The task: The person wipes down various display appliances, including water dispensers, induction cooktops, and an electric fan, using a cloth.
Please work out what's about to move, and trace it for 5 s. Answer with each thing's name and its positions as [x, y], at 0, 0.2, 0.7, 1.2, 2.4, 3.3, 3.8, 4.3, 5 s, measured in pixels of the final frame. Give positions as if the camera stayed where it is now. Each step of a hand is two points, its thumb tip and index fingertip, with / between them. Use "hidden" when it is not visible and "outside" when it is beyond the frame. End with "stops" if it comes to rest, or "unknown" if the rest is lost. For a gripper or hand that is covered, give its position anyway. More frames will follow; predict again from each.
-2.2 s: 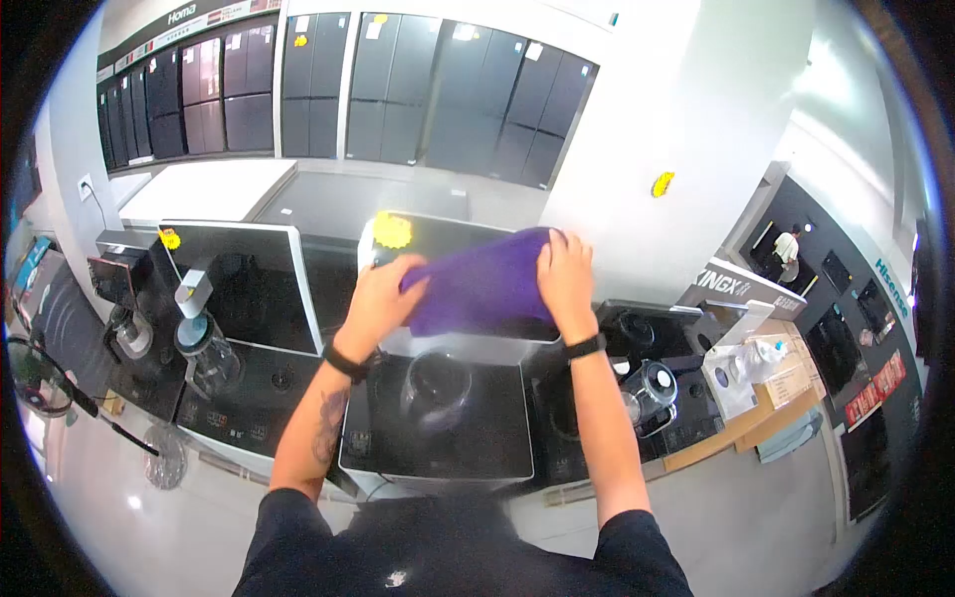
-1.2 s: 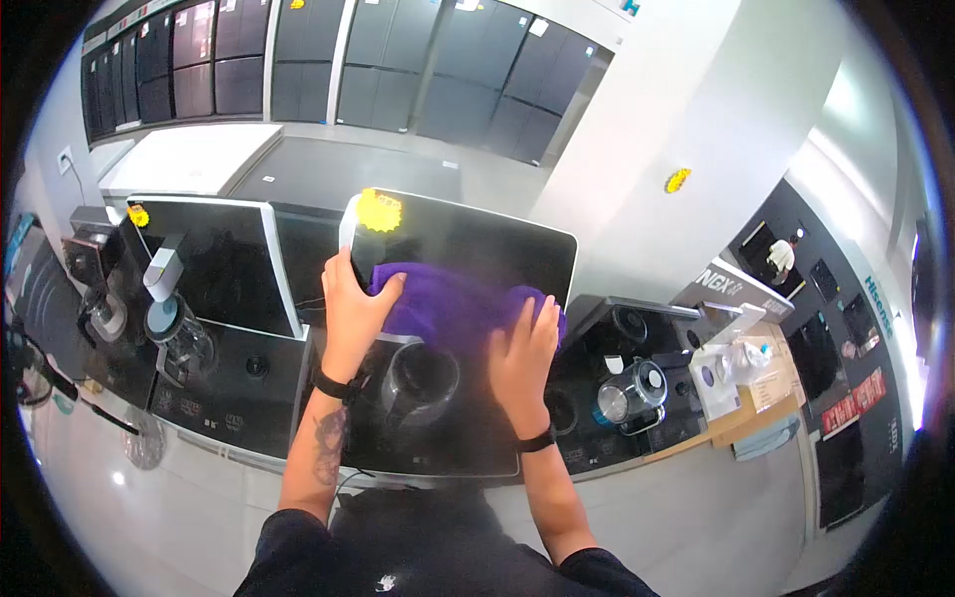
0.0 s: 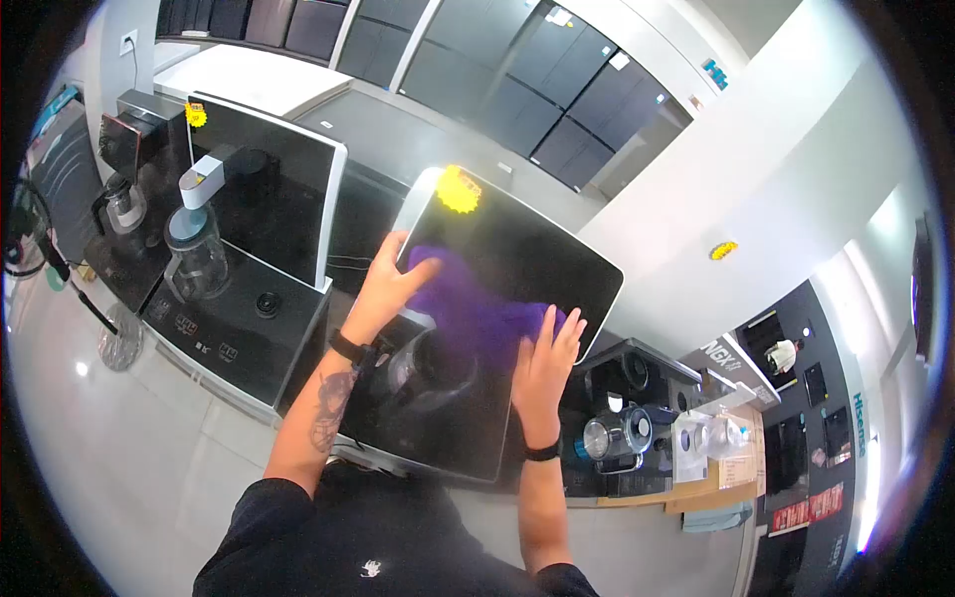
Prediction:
purple cloth: [472, 310] [481, 306] [450, 299] [473, 292] [420, 294] [470, 285] [463, 269] [462, 267] [470, 278]
left hand: [434, 263]/[421, 242] [436, 263]/[422, 245] [422, 257]/[414, 249] [416, 252]/[413, 247] [398, 256]/[401, 251] stops
right hand: [528, 341]/[555, 309] [547, 300]/[572, 268] [479, 294]/[486, 257] [550, 273]/[557, 253] [454, 269]/[450, 253] [540, 256]/[540, 241] [523, 231]/[524, 218] [522, 221]/[528, 208] [535, 252]/[542, 240]

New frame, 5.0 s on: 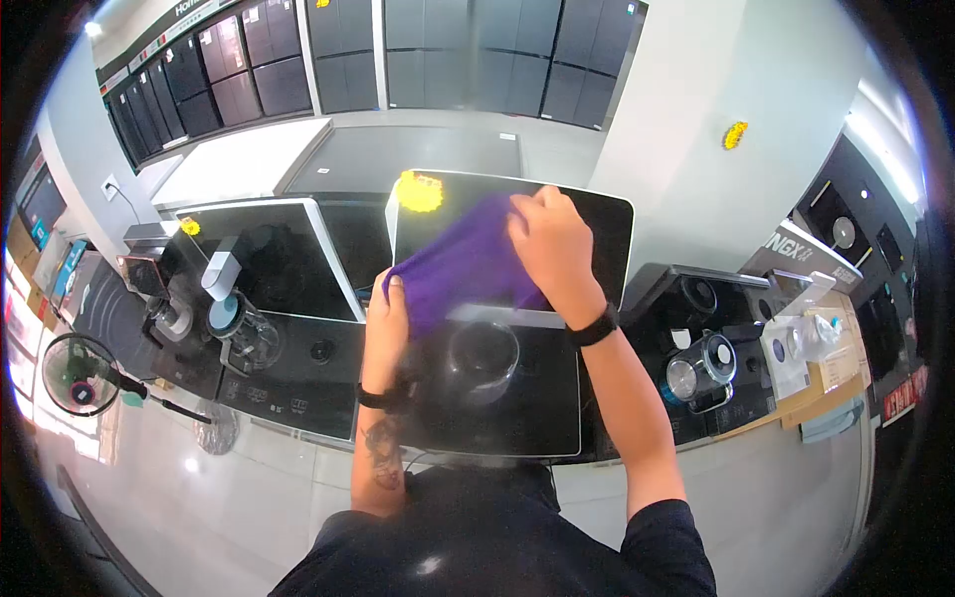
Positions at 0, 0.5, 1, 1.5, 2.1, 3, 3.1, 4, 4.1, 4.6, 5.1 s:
purple cloth: [466, 269] [434, 295] [413, 299] [475, 382] [685, 478] [778, 455] [788, 430] [787, 369] [789, 369] [811, 368] [831, 342]
left hand: [394, 277]/[398, 268] [395, 280]/[397, 269] [394, 280]/[398, 267] [394, 365]/[396, 356] [700, 457]/[699, 454] [782, 419]/[779, 418] [790, 397]/[789, 395] [777, 362]/[775, 350] [780, 355]/[780, 343] [798, 354]/[799, 349] [821, 355]/[825, 347]
right hand: [517, 219]/[520, 203] [465, 251]/[449, 231] [418, 251]/[413, 236] [539, 374]/[550, 337] [677, 503]/[692, 489] [783, 489]/[781, 481] [796, 469]/[795, 462] [798, 387]/[801, 378] [801, 380]/[803, 372] [820, 371]/[819, 368] [840, 359]/[840, 355]

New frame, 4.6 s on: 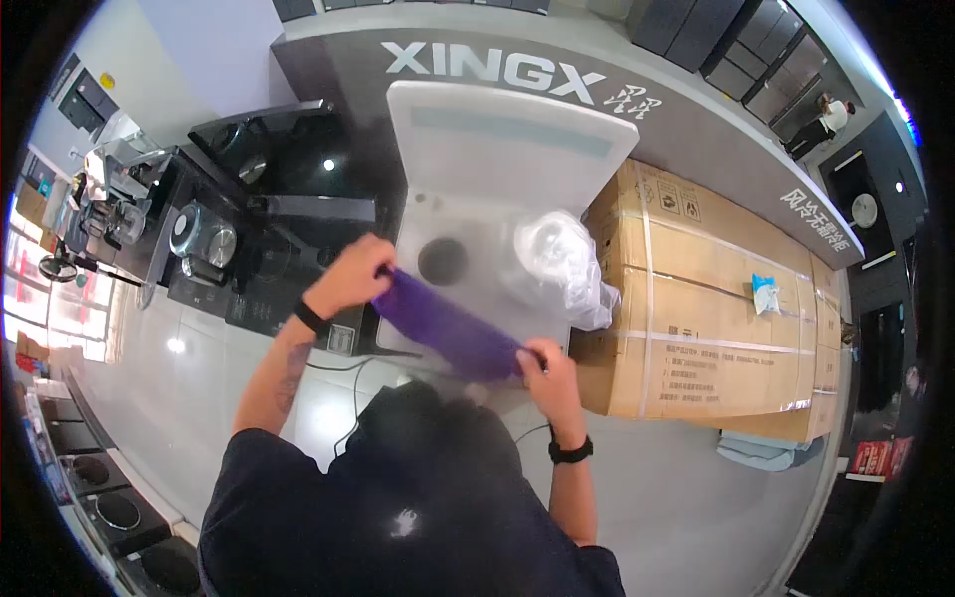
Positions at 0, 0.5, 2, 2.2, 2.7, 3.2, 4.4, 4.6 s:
purple cloth: [448, 330] [419, 279] [375, 330] [382, 346] [381, 314] [394, 321] [475, 315] [471, 323]
left hand: [384, 277]/[387, 266] [317, 288]/[320, 272] [285, 376]/[281, 368] [295, 396]/[293, 390] [306, 292]/[302, 275] [348, 362]/[355, 342] [402, 274]/[405, 266] [395, 306]/[399, 300]
right hand: [520, 358]/[526, 349] [536, 360]/[533, 348] [487, 392]/[480, 386] [479, 410]/[474, 405] [460, 281]/[462, 266] [455, 369]/[452, 348] [563, 334]/[569, 329] [551, 367]/[555, 359]

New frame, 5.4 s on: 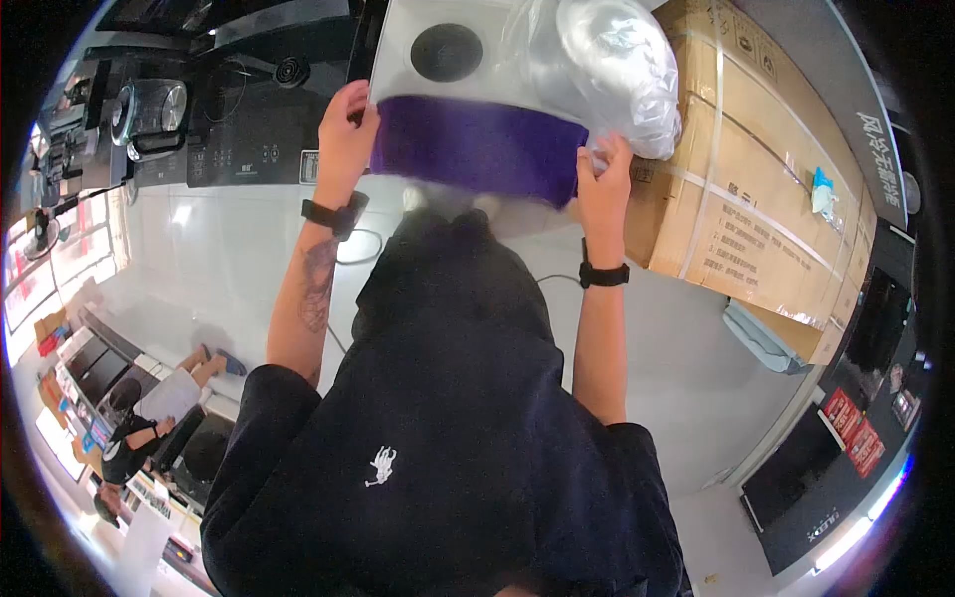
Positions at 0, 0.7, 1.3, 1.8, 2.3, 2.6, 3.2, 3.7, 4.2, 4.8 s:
purple cloth: [477, 146] [518, 153] [470, 140] [512, 148] [482, 119] [494, 121] [444, 141] [436, 138] [434, 110] [439, 45]
left hand: [372, 114]/[367, 94] [510, 178]/[482, 119] [452, 145]/[432, 99] [492, 153]/[475, 104] [462, 122]/[462, 71] [484, 116]/[491, 65] [431, 171]/[426, 125] [424, 170]/[422, 124] [422, 135]/[411, 90] [415, 70]/[396, 33]
right hand: [588, 153]/[606, 142] [543, 173]/[573, 145] [494, 158]/[525, 123] [543, 180]/[566, 146] [506, 167]/[539, 136] [508, 176]/[547, 154] [460, 161]/[496, 138] [441, 164]/[465, 130] [435, 129]/[450, 89] [421, 68]/[458, 27]

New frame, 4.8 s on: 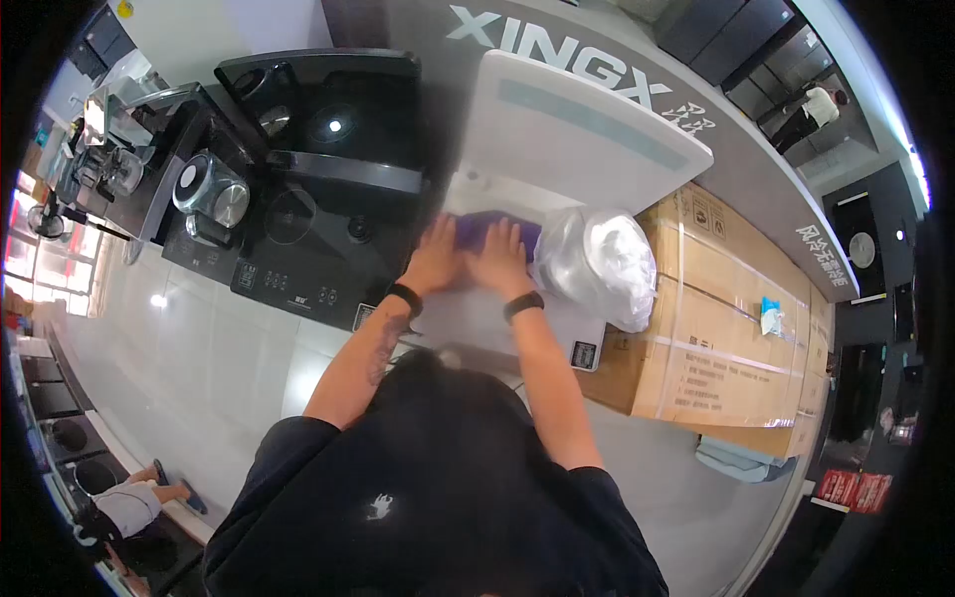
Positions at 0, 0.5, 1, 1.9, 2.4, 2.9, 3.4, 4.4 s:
purple cloth: [480, 237] [482, 231] [467, 266] [471, 241] [471, 230] [483, 226] [483, 232] [463, 309]
left hand: [460, 255]/[449, 219] [462, 237]/[443, 208] [437, 266]/[427, 265] [452, 236]/[434, 213] [450, 205]/[440, 219] [463, 216]/[442, 220] [463, 206]/[446, 213] [434, 292]/[420, 287]
right hand: [466, 254]/[495, 223] [467, 246]/[499, 217] [463, 295]/[489, 258] [460, 263]/[486, 228] [460, 254]/[486, 218] [474, 253]/[503, 217] [475, 252]/[506, 216] [456, 329]/[482, 295]

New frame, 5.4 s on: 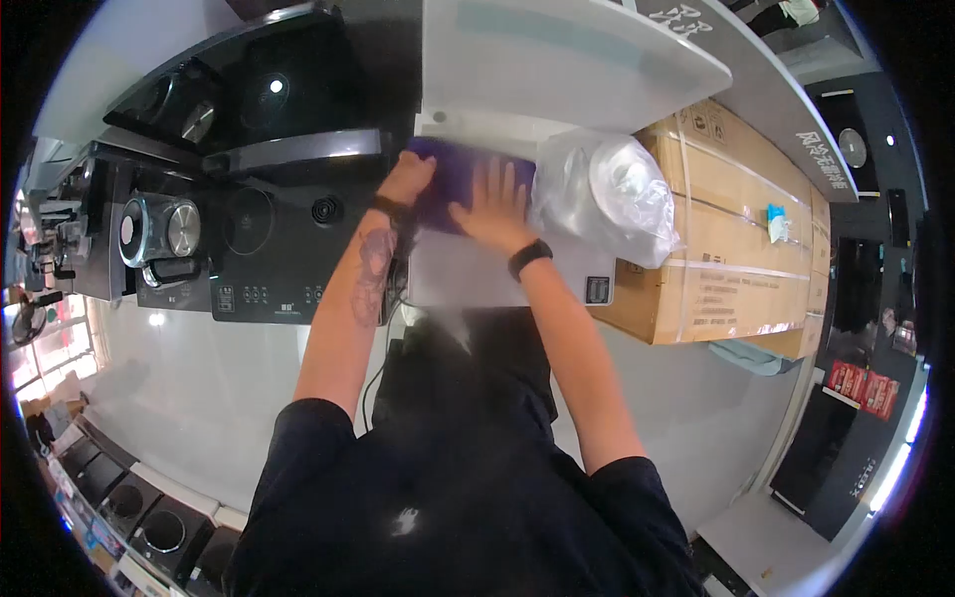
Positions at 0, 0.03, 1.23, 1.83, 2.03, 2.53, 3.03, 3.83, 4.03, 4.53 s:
purple cloth: [463, 182] [463, 182] [464, 274] [466, 183] [463, 171] [463, 183] [467, 251] [461, 205] [460, 183] [466, 176]
left hand: [432, 158]/[411, 161] [431, 156]/[412, 159] [426, 264]/[407, 257] [434, 163]/[415, 169] [430, 154]/[415, 155] [435, 180]/[410, 171] [436, 244]/[408, 222] [434, 189]/[406, 189] [432, 165]/[408, 169] [433, 157]/[415, 162]
right hand: [453, 208]/[482, 165] [453, 205]/[482, 163] [459, 304]/[482, 265] [458, 212]/[481, 166] [455, 199]/[479, 154] [457, 210]/[479, 163] [464, 282]/[486, 236] [461, 227]/[477, 180] unknown

